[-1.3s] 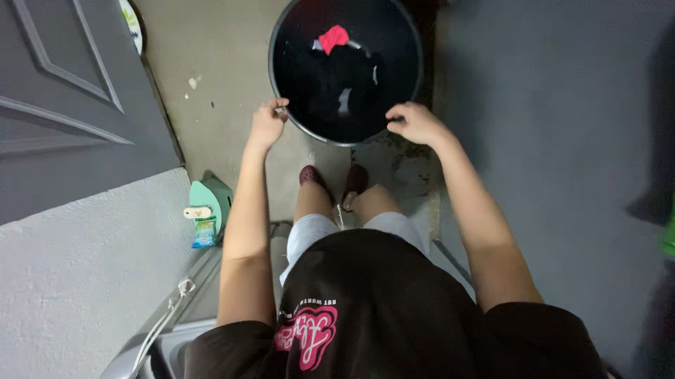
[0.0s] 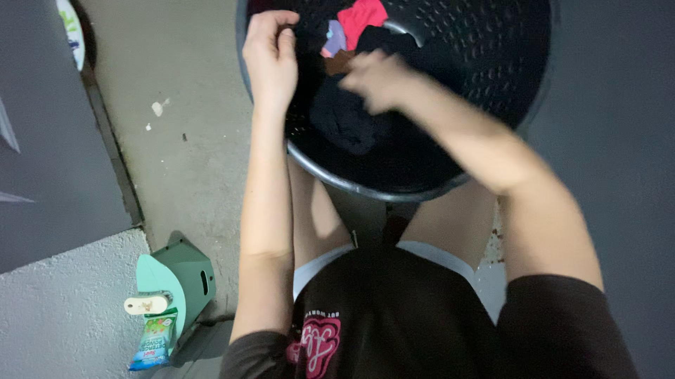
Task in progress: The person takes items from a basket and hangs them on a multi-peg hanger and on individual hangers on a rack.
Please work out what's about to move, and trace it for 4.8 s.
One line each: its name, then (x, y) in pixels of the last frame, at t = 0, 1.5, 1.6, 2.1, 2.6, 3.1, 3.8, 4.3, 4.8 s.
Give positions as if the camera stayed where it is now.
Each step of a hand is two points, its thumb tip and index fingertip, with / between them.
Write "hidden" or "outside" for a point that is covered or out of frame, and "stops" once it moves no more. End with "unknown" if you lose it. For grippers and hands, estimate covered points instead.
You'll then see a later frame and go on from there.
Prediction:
bright pink underwear: (362, 19) (362, 19) (362, 19) (342, 19) outside (375, 62) outside (444, 349) (412, 211)
lavender sock with blue trim: (334, 38) (290, 20) (272, 40) (287, 54) (282, 103) (337, 162) outside outside (205, 281)
brown underwear: (337, 63) (351, 56) (367, 34) (362, 99) stops
left hand: (285, 30)/(291, 19) (270, 32)/(260, 38) (259, 21)/(248, 31) (260, 27)/(263, 37) (286, 44)/(267, 10) (361, 105)/(372, 88) (481, 336)/(487, 320) outside (204, 224)/(170, 192)
right hand: (372, 105)/(346, 86) outside outside (351, 50)/(336, 35) outside (400, 42)/(411, 34) (474, 248)/(442, 239) (484, 227)/(496, 166) outside

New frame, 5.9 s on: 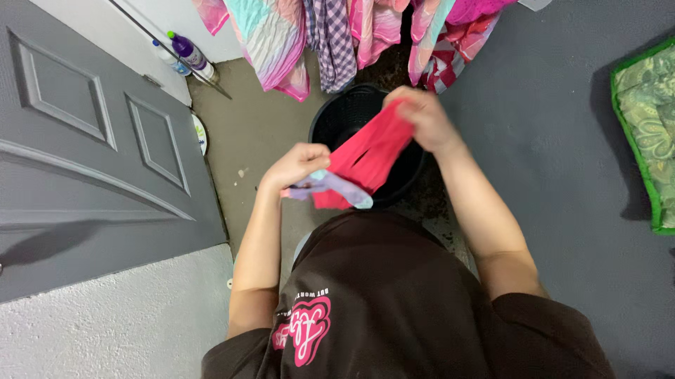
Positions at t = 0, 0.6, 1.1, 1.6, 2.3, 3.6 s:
bright pink underwear: (369, 156) (380, 130) outside outside outside outside
lavender sock with blue trim: (332, 187) (321, 149) outside outside outside outside
left hand: (330, 164)/(325, 170) (323, 110)/(325, 112) outside outside outside outside
right hand: (400, 108)/(395, 109) (391, 71)/(396, 42) outside outside outside outside

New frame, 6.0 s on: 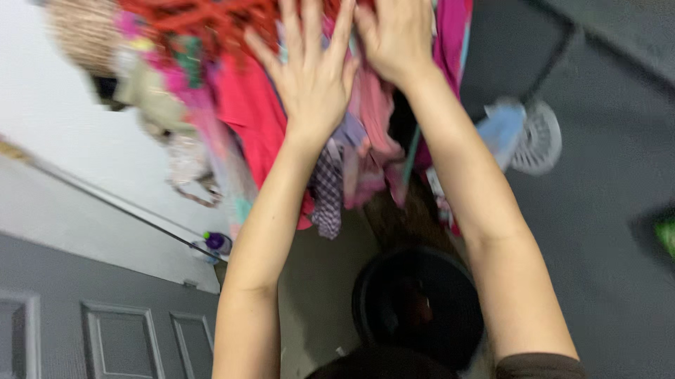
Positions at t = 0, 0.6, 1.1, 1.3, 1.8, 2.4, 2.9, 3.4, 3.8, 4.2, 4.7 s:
brown underwear: (418, 311) (418, 311) (418, 311) (418, 311) (412, 315) (432, 319) (451, 298) (409, 270) (281, 216) (218, 169) (292, 193)
red peg hanger: (253, 21) hidden hidden hidden hidden hidden hidden hidden (282, 8) outside (417, 21)
red peg hanger: outside outside outside outside outside outside outside outside outside outside (408, 18)
left hand: (351, 57)/(342, 4) (413, 294)/(418, 271) (399, 344)/(401, 330) (407, 334)/(409, 322) (415, 326)/(423, 319) (446, 315)/(448, 309) (441, 293)/(435, 293) (387, 267)/(394, 260) (271, 137)/(273, 135) outside (247, 59)/(252, 57)
right hand: (365, 38)/(375, 15) (476, 297)/(484, 277) (444, 358)/(442, 347) (444, 356)/(445, 339) (436, 349)/(444, 331) (460, 315)/(462, 313) (512, 329)/(516, 331) (487, 256)/(482, 247) (282, 102)/(274, 74) outside outside

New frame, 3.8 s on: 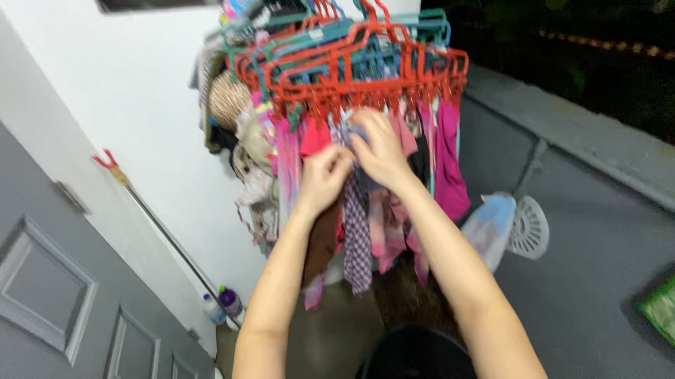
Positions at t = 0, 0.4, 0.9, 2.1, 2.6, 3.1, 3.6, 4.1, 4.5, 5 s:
brown underwear: (321, 242) (278, 191) (328, 221) (279, 174) (281, 169) (298, 167) (340, 165) (283, 159) (328, 165) (277, 168)
red peg hanger: (369, 79) (389, 57) (470, 80) (329, 28) stops
red peg hanger: (353, 63) (361, 52) (426, 84) (456, 75) (448, 66) (473, 80) (357, 25) stops
red peg hanger: (306, 53) (306, 53) (306, 53) (284, 31) (271, 30) (299, 34) (329, 20) stops
blue peg hanger: hidden (308, 29) (308, 29) (308, 29) (308, 29) (308, 29) (308, 29) (323, 29) (367, 28) (348, 17)
green peg hanger: hidden hidden hidden (210, 2) (210, 2) (210, 2) (210, 2) (210, 2) (210, 2) (299, 21)
left hand: (348, 158)/(347, 157) (255, 59)/(255, 58) (338, 107)/(339, 108) (262, 58)/(245, 40) (263, 45)/(265, 40) (283, 52)/(289, 52) (297, 68)/(301, 61) (296, 41)/(294, 31) (362, 67)/(372, 54) (270, 48)/(264, 35)
right hand: (356, 136)/(355, 117) (324, 47)/(330, 32) (421, 54)/(432, 50) (400, 116)/(407, 103) (424, 120)/(430, 113) (472, 106)/(476, 104) (361, 137)/(360, 137) (379, 124)/(374, 125) (366, 134)/(373, 118) (411, 107)/(415, 101)

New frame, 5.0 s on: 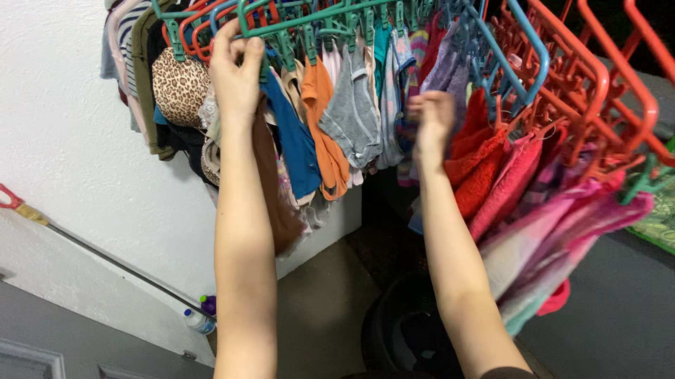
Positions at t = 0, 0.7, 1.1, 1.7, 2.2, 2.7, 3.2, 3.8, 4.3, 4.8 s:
brown underwear: (276, 189) (340, 180) (374, 151) (379, 127) (385, 133) (395, 138) (374, 108) hidden hidden hidden
red peg hanger: (638, 79) (638, 79) (638, 79) (638, 79) (638, 79) (638, 79) (638, 79) (400, 53) (364, 119) hidden
red peg hanger: (575, 84) (575, 84) (575, 84) (575, 84) (575, 84) (575, 84) (575, 84) (375, 41) hidden hidden
green peg hanger: (327, 13) (318, 5) (318, 5) outside (342, 2) (337, 16) (337, 16) (337, 16) hidden hidden
left hand: (258, 41)/(245, 22) (343, 107)/(345, 99) (369, 81)/(378, 80) (380, 71)/(381, 80) (382, 54)/(387, 61) (365, 170)/(358, 172) (431, 222)/(426, 196) (436, 155)/(430, 115) (436, 263)/(438, 257) outside/(493, 378)
right hand: (421, 100)/(423, 93) (354, 104)/(350, 112) (388, 33)/(376, 35) (390, 3)/(375, 13) (381, 24)/(371, 29) (422, 149)/(428, 139) unknown

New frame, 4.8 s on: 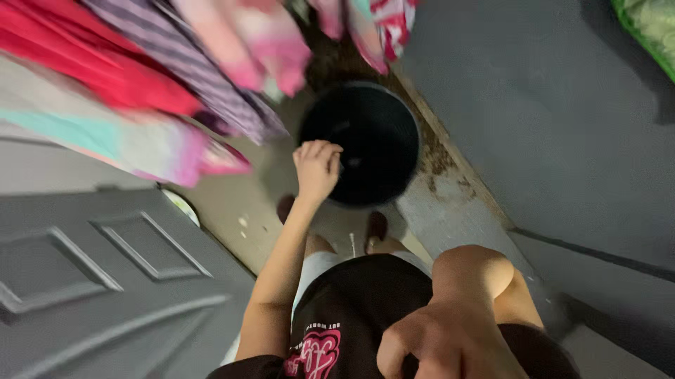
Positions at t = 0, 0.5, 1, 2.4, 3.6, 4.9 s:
black garment: hidden hidden (364, 132) (343, 114) (331, 121) hidden
left hand: (335, 155)/(338, 151) (338, 172)/(341, 169) (332, 119)/(333, 112) (324, 108)/(320, 98) (329, 115)/(312, 111) unknown
right hand: outside (456, 317)/(451, 320) (379, 137)/(366, 128) (353, 95)/(354, 101) (332, 96)/(330, 100) (370, 133)/(365, 136)

